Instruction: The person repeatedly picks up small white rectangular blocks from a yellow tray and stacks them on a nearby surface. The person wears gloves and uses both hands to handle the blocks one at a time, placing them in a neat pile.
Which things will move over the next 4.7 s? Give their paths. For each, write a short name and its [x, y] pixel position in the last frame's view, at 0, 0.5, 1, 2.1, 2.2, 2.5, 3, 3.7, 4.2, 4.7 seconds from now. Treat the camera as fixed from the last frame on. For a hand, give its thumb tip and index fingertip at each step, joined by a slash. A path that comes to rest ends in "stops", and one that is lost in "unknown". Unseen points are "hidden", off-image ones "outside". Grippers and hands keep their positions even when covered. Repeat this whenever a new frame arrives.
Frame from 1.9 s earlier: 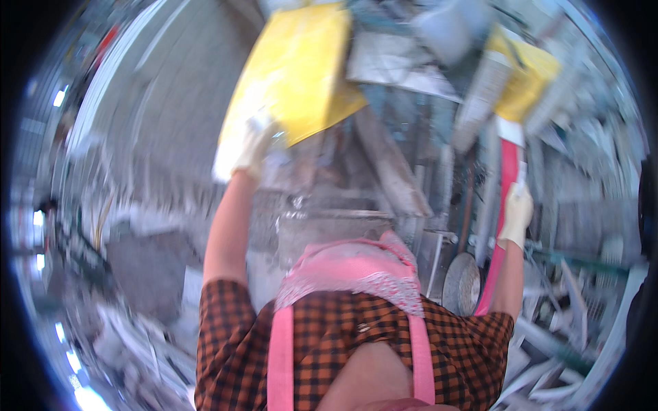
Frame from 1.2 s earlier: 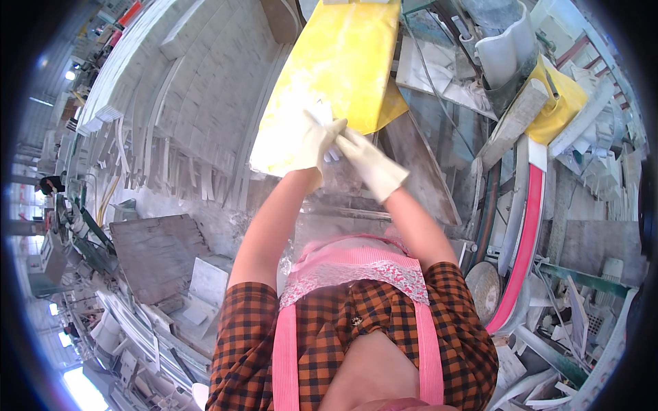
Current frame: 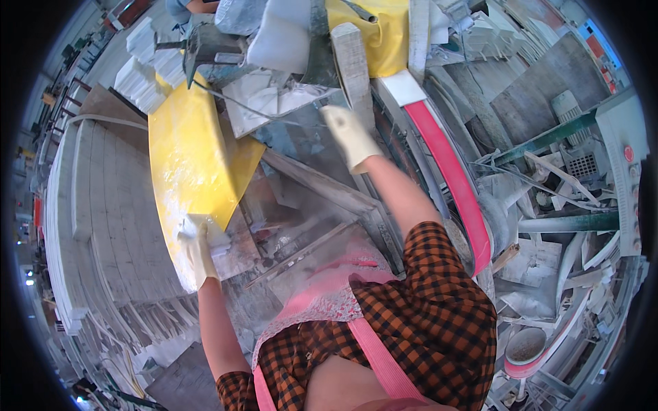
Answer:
white square tile: [406, 90] [405, 95] [407, 97] [436, 145] [436, 145] [435, 145] [428, 128] [416, 114] [228, 188] [197, 223]
white square tile: hidden hidden [396, 80] [418, 112] [418, 112] [418, 112] [416, 116] [412, 114] [239, 189] [199, 225]
left hand: [202, 224]/[186, 226] [197, 230]/[182, 232] [197, 231]/[182, 232] [197, 221]/[185, 223] [197, 220]/[185, 223] [197, 220]/[185, 223] [197, 222]/[186, 222] [201, 225]/[185, 226] [206, 210]/[194, 216] [209, 220]/[185, 219]
right hand: [329, 114]/[324, 111] [379, 83]/[400, 77] [382, 86]/[405, 75] [429, 136]/[439, 116] [435, 143]/[440, 120] [435, 165]/[432, 135] [424, 132]/[421, 111] [418, 121]/[418, 104] [232, 180]/[236, 168] [219, 234]/[214, 203]

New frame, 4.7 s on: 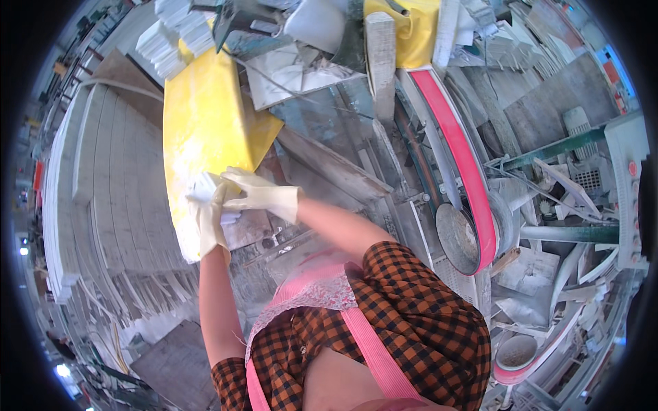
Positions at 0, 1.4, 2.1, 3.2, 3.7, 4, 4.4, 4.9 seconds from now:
stack of white square tiles: [212, 197] [206, 208] [200, 202] [133, 28] [151, 21] [149, 23] [146, 25] [144, 30]
left hand: [220, 187]/[194, 185] [206, 197]/[213, 206] [190, 203]/[204, 200] [130, 23]/[142, 22] [146, 14]/[156, 14] [148, 19]/[154, 26] [144, 22]/[150, 29] [129, 37]/[139, 42]
right hand: [229, 203]/[226, 172] [341, 167]/[333, 166] [279, 188]/[279, 180] [215, 137]/[220, 119] stops

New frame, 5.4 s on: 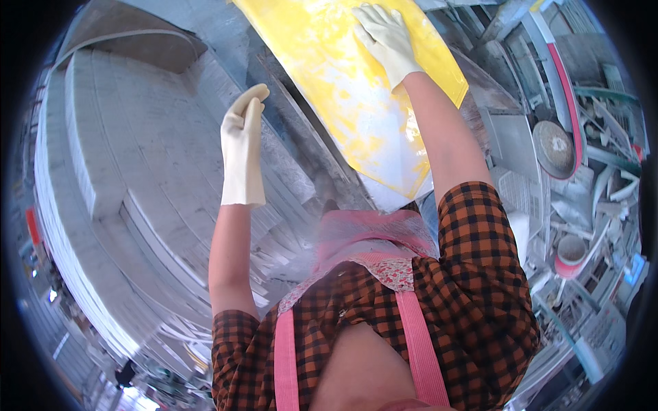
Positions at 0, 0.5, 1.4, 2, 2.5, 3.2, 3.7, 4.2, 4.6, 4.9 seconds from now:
left hand: [254, 99]/[260, 88] [356, 128]/[325, 108] [424, 109]/[418, 101] [450, 116]/[446, 124] [456, 112]/[446, 117] [437, 131]/[426, 119] [426, 152]/[415, 134] [436, 145]/[427, 133] [433, 119]/[422, 115] [442, 112]/[426, 104]
right hand: [361, 32]/[360, 14] [453, 56]/[448, 34] [563, 134]/[570, 126] [534, 94]/[532, 80] [535, 107]/[535, 107] [533, 90]/[533, 91] [533, 89]/[533, 90] [530, 88]/[531, 89] [526, 80]/[526, 84] [533, 85]/[534, 87]

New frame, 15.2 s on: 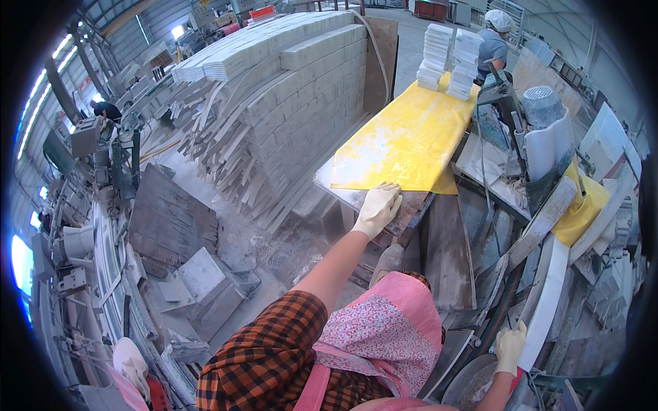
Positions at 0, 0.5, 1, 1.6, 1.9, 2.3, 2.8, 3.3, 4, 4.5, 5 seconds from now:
white square tile: [528, 359] [528, 359] [528, 359] [528, 359] [555, 384] [566, 348] [560, 317] [550, 317] [385, 167] [375, 170] [358, 162]
left hand: [401, 197]/[399, 194] [401, 197]/[398, 195] [399, 196]/[396, 196] [388, 184]/[388, 179] [388, 184]/[388, 179] [390, 188]/[389, 183] [391, 190]/[390, 184] [393, 191]/[393, 187] [386, 204]/[388, 199] [395, 187]/[375, 164] [377, 173]/[361, 166]
right hand: [503, 331]/[503, 337] [503, 331]/[502, 337] [503, 329]/[503, 334] [499, 370]/[522, 359] [501, 365]/[526, 354] [519, 358]/[536, 349] [522, 347]/[539, 325] [538, 341]/[546, 339] [382, 171]/[387, 175] [473, 271]/[478, 264] [500, 336]/[500, 341]

